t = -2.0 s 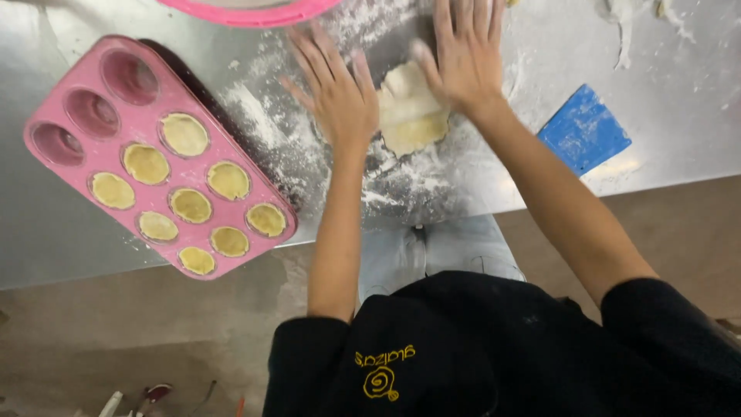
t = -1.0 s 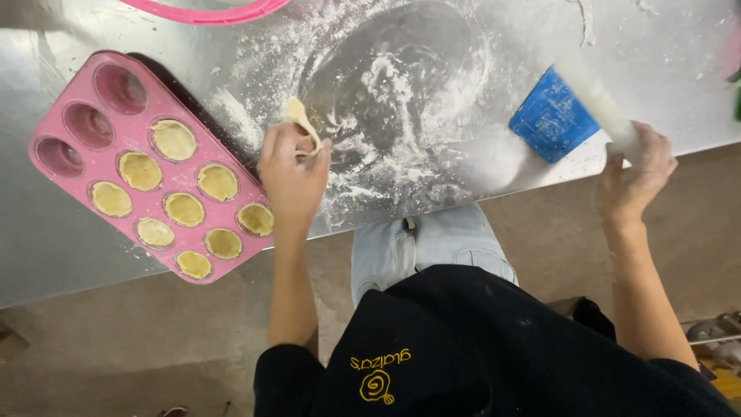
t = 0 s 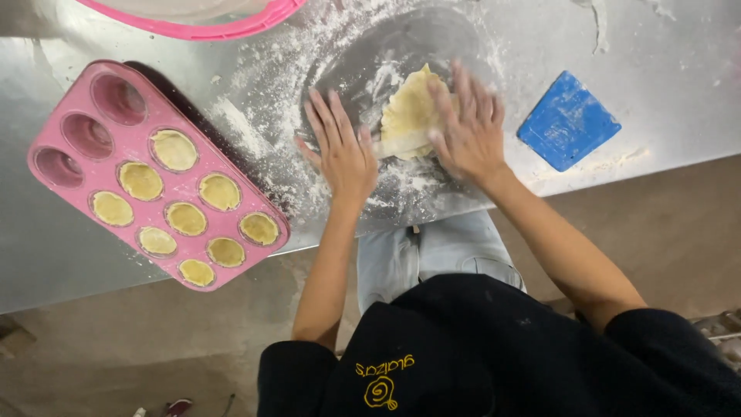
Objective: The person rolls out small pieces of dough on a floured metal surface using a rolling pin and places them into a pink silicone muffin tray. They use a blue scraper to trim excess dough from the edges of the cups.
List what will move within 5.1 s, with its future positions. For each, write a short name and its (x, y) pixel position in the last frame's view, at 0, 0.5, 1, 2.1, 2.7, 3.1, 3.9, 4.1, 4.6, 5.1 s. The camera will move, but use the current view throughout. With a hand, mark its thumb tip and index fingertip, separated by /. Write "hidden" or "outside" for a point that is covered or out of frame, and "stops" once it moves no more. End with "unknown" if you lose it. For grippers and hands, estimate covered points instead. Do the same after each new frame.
piece of yellow dough: (413, 111) (413, 111) (413, 111) (413, 111) (413, 111) (413, 111) (437, 129) (432, 148) (411, 159) (111, 218)
white rolling pin: (408, 142) (409, 114) (429, 163) (429, 101) (425, 110) (429, 123) (455, 167) (572, 88) (562, 36) (562, 36)
left hand: (361, 123)/(329, 93) (351, 59)/(299, 37) (399, 176)/(376, 147) (407, 51)/(375, 12) (395, 95)/(360, 61) (402, 116)/(366, 81) (439, 103)/(435, 77) (442, 120)/(431, 111) (365, 200)/(396, 154) (92, 225)/(77, 209)
right hand: (429, 123)/(437, 75) (413, 59)/outside (454, 172)/(457, 136) (447, 58)/outside (445, 102)/(446, 51) (446, 112)/(462, 54) (501, 162)/(480, 153) (613, 113)/(613, 88) (415, 187)/(386, 129) (95, 191)/(97, 187)

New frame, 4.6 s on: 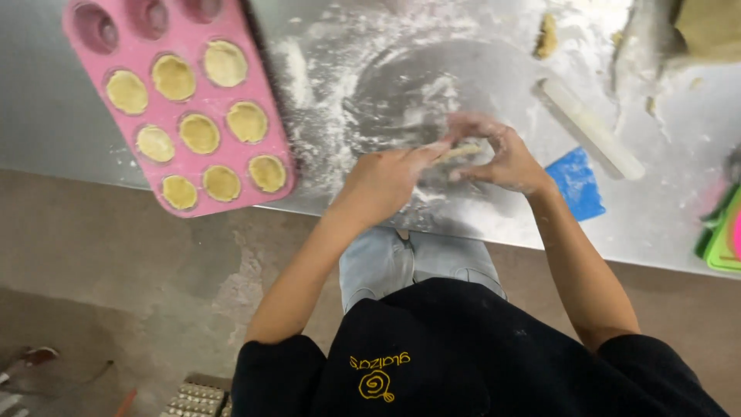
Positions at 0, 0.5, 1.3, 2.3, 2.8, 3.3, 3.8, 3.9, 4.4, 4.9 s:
piece of yellow dough: (456, 154) (146, 95) (75, 27) (81, 11) (67, 10) (81, 12) (83, 20) (82, 18) (82, 22) outside
left hand: (401, 174)/(447, 144) (120, 92)/(111, 71) (51, 23)/(56, 23) (71, 23)/outside (57, 24)/(56, 12) (75, 28)/(53, 18) (76, 30)/(46, 3) (87, 39)/(64, 1) (73, 19)/(62, 6) outside/(1, 8)
right hand: (448, 180)/(445, 122) (147, 60)/(150, 57) (96, 73)/(70, 36) (55, 53)/(69, 32) (31, 46)/(55, 31) (83, 69)/(88, 40) (118, 60)/(72, 26) (89, 64)/(58, 21) outside outside

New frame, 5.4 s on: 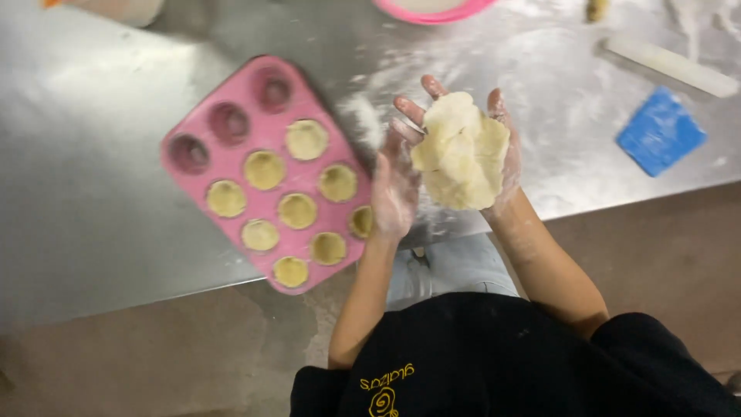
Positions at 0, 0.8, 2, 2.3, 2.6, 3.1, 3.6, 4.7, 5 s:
piece of yellow dough: (461, 152) (657, 180) (492, 205) (539, 202) (578, 199) (628, 163) hidden (557, 136) (557, 136)
white rolling pin: (670, 66) (670, 66) (670, 66) (670, 66) (670, 66) (670, 66) (666, 100) (515, 160) (520, 166)
left hand: (385, 145)/(402, 122) (625, 132)/(638, 166) (474, 144)/(485, 184) (574, 205)/(555, 217) (538, 163)/(538, 149) (583, 154)/(588, 144) (572, 131)/(567, 164) (496, 118)/(485, 86) (514, 126)/(504, 94)
right hand: (466, 109)/(424, 105) (697, 146)/(625, 133) (590, 194)/(543, 175) (541, 180)/(510, 183) (575, 179)/(568, 152) (652, 115)/(612, 147) outside/(731, 88) (561, 124)/(581, 81) (562, 127)/(581, 85)

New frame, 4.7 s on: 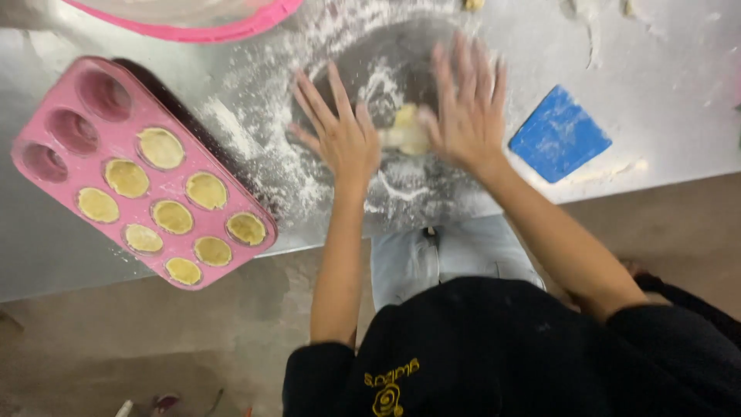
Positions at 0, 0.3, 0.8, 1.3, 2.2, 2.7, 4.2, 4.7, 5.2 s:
piece of yellow dough: (409, 129) (409, 129) (409, 129) (420, 123) (407, 109) (407, 109) (395, 109) stops
white rolling pin: (408, 137) (411, 146) (409, 116) (437, 152) (412, 117) (410, 151) (560, 114) (399, 136) (407, 113)
left hand: (357, 100)/(327, 65) (373, 109)/(349, 73) (360, 60)/(320, 27) (422, 132)/(411, 95) (373, 102)/(337, 67) (383, 151)/(352, 116) (388, 139)/(383, 143) (362, 102)/(324, 71) (373, 61)/(342, 23)
right hand: (416, 107)/(439, 47) (413, 112)/(441, 51) (427, 28)/outside (458, 156)/(456, 138) (425, 63)/(458, 16) (428, 134)/(441, 79) (575, 145)/(597, 130) (401, 116)/(424, 55) (392, 51)/outside

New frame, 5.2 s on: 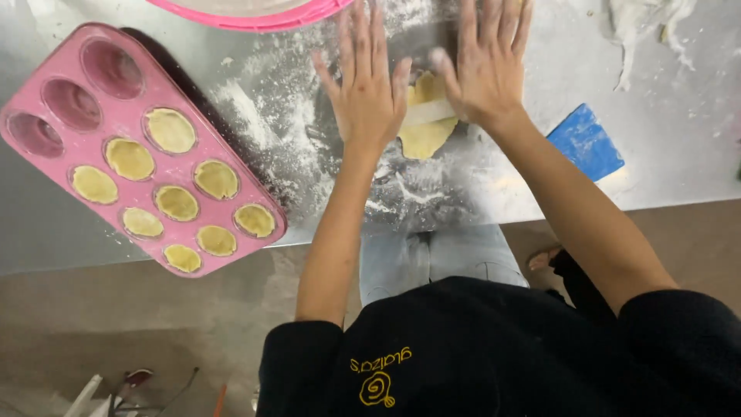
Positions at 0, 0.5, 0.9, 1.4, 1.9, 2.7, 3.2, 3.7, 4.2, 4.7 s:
piece of yellow dough: (426, 116) (426, 116) (425, 112) (433, 111) (423, 91) (423, 91) (423, 91) (436, 87) (426, 97) (426, 97)
white rolling pin: (428, 112) (424, 106) (421, 148) (589, 120) (466, 123) (422, 98) (432, 127) (483, 133) (506, 110) (429, 124)
left hand: (410, 59)/(380, 15) (415, 62)/(385, 17) (415, 122)/(395, 102) (428, 115)/(423, 115) (418, 135)/(380, 93) (362, 38)/(308, 23) (387, 88)/(340, 63) (424, 99)/(410, 99) (433, 156)/(423, 130) (394, 92)/(344, 63)

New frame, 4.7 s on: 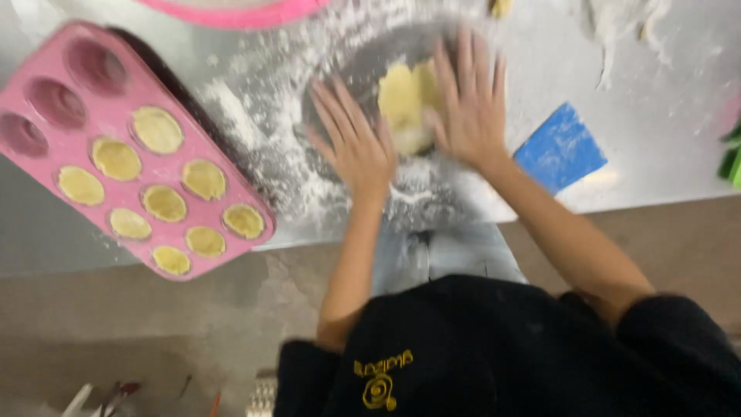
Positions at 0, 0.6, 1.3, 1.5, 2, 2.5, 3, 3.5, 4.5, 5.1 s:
piece of yellow dough: (408, 107) (408, 107) (541, 142) (470, 100) (419, 136) stops
white rolling pin: (412, 138) (420, 158) outside (695, 149) (414, 154) (423, 129) (414, 175) (414, 160) (421, 185) (421, 192)
left hand: (379, 107)/(330, 80) (394, 122)/(369, 92) (516, 130)/(521, 122) (449, 109)/(444, 88) (380, 120)/(353, 85) (399, 76)/(365, 38) (373, 172)/(359, 146) (374, 136)/(341, 106) (393, 190)/(364, 161) (389, 173)/(371, 143)
right hand: (420, 106)/(441, 42) (452, 158)/(436, 143) (729, 196)/outside (694, 187)/(723, 172) (437, 157)/(452, 125) (444, 96)/(480, 47) (454, 164)/(438, 148) (436, 124)/(452, 77) (445, 177)/(458, 134) (444, 164)/(464, 117)

